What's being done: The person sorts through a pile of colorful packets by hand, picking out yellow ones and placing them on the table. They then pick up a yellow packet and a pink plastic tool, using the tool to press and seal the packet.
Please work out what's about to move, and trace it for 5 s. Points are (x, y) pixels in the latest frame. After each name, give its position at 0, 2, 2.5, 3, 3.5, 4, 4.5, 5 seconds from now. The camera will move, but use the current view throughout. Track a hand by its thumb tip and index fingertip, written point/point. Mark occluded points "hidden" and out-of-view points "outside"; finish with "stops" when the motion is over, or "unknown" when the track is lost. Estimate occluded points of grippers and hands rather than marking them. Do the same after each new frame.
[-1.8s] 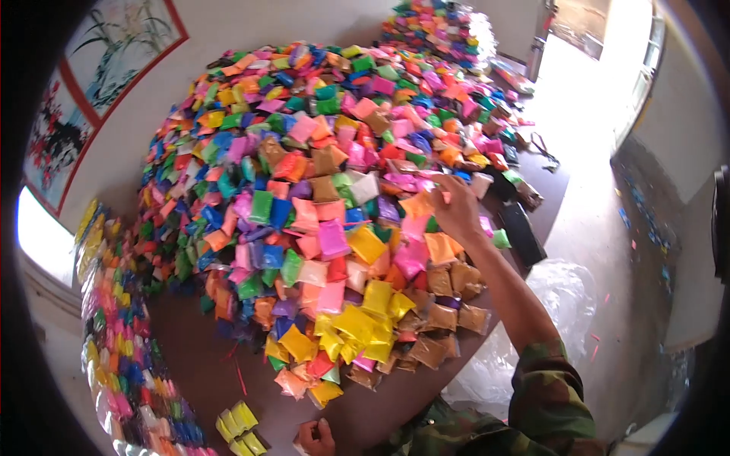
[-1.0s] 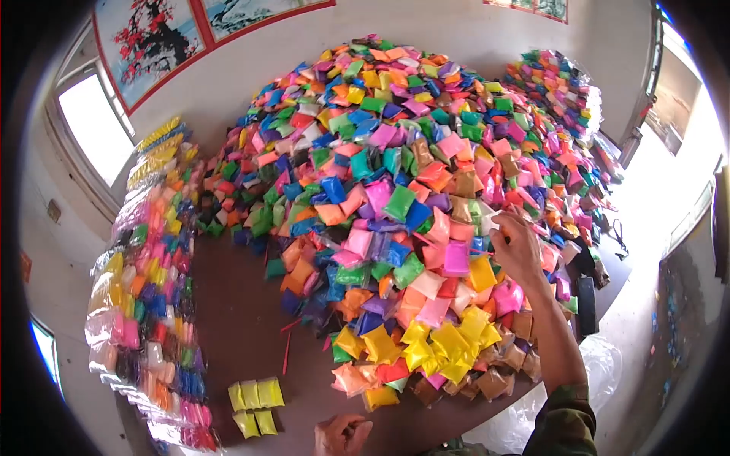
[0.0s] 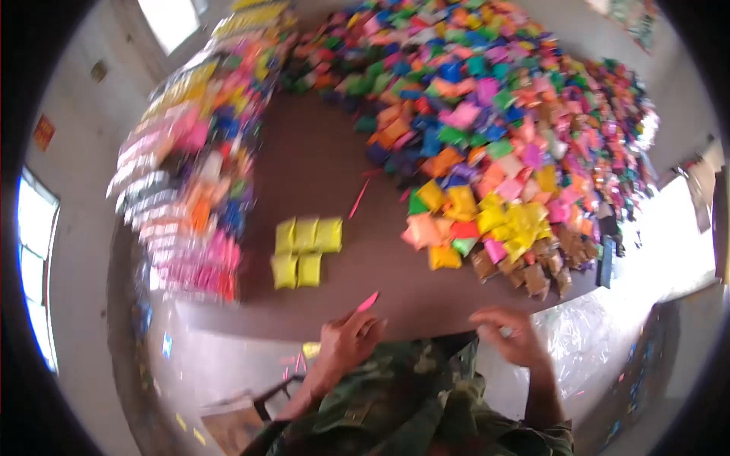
yellow packet: hidden hidden hidden hidden (413, 115) (385, 294) (360, 288) (350, 283)
yellow packet: hidden hidden hidden hidden (452, 96) (409, 273) (373, 263) (367, 265)

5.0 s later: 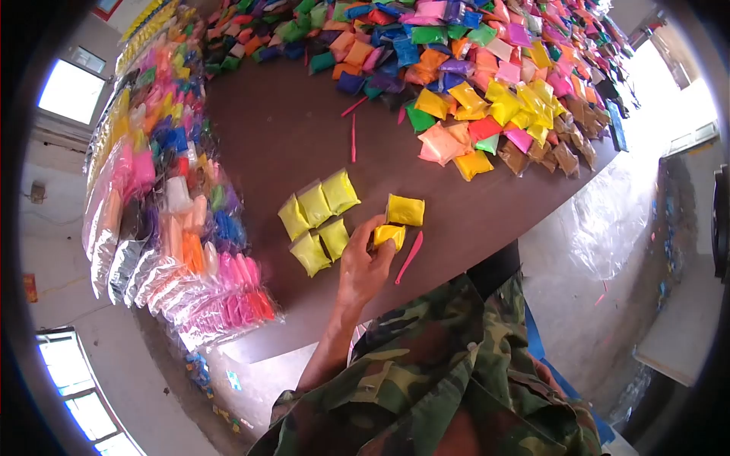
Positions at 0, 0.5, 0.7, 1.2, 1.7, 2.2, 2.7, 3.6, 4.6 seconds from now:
yellow packet: (389, 236) (399, 235) (398, 226) (413, 220) (415, 217) (454, 191) (472, 99) (530, 241) (473, 252)
yellow packet: (405, 210) (405, 210) (413, 209) (427, 204) (429, 204) (479, 177) (491, 106) (481, 93) (481, 93)
left hand: (388, 240)/(381, 219) (409, 237)/(391, 209) (417, 227)/(395, 196) (430, 223)/(415, 188) (433, 220)/(419, 191) (476, 196)/(466, 165) (494, 105)/(483, 89) (525, 224)/(521, 218) (474, 264)/(468, 246)
right hand: (508, 344)/(508, 344) (511, 335)/(511, 334) (512, 324)/(513, 323) (516, 301)/(516, 300) (520, 312)/(519, 310) (527, 319)/(525, 317) (530, 300)/(525, 298) (525, 246)/(515, 236) (482, 255)/(480, 247)

